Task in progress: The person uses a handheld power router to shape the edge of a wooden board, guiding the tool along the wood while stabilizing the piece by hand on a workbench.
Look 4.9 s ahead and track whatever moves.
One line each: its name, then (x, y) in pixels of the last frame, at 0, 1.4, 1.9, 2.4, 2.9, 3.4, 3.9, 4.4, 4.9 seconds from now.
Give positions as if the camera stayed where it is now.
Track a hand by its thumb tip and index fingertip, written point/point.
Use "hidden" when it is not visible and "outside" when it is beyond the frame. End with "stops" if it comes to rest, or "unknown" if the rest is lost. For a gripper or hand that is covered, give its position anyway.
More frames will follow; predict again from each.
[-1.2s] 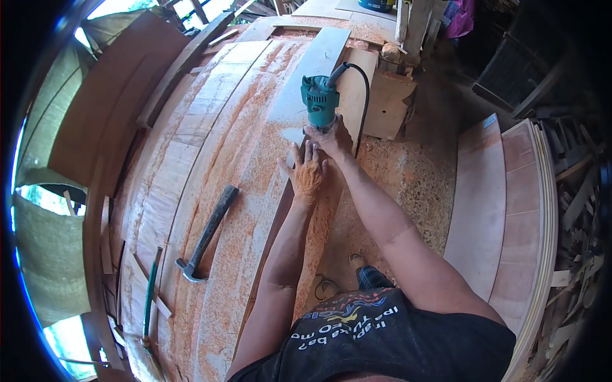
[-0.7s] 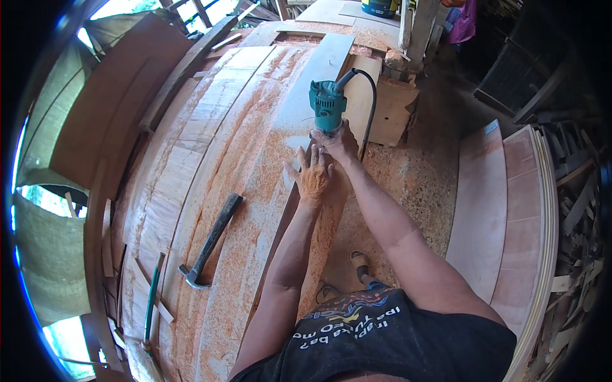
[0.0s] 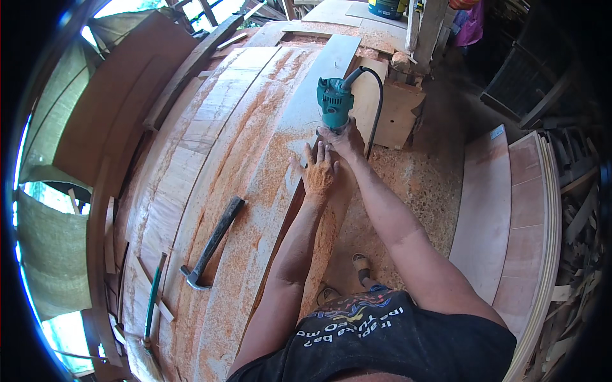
teal corded handheld router: (335, 104) (339, 93) (340, 90) (340, 87) (333, 87) (329, 92) (338, 85) (334, 88) (327, 107)
left hand: (336, 161)/(325, 144) (340, 149)/(330, 132) (341, 144)/(331, 128) (340, 140)/(331, 125) (335, 142)/(327, 125) unknown
right hand: (318, 128)/(344, 115) (323, 116)/(347, 103) (324, 112)/(347, 100) (325, 109)/(348, 97) (322, 106)/(340, 92) (321, 109)/(338, 97) (326, 105)/(347, 91) (324, 104)/(343, 92) (325, 118)/(348, 97)

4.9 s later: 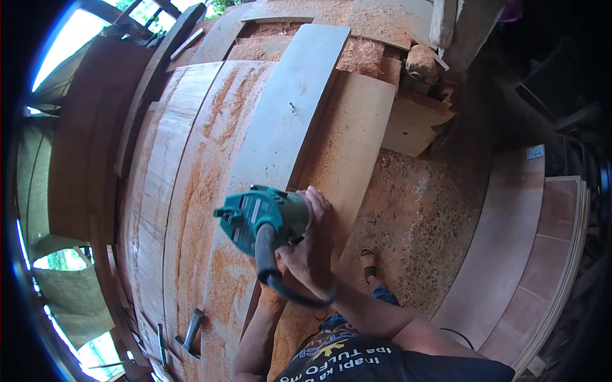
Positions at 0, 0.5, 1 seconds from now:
teal corded handheld router: (271, 219) (279, 195) (301, 156)
left hand: (286, 255)/(273, 242) (302, 244)/(294, 221) (313, 223)/(303, 198)
right hand: (271, 231)/(308, 192) (276, 219)/(313, 181) (282, 194)/(320, 160)

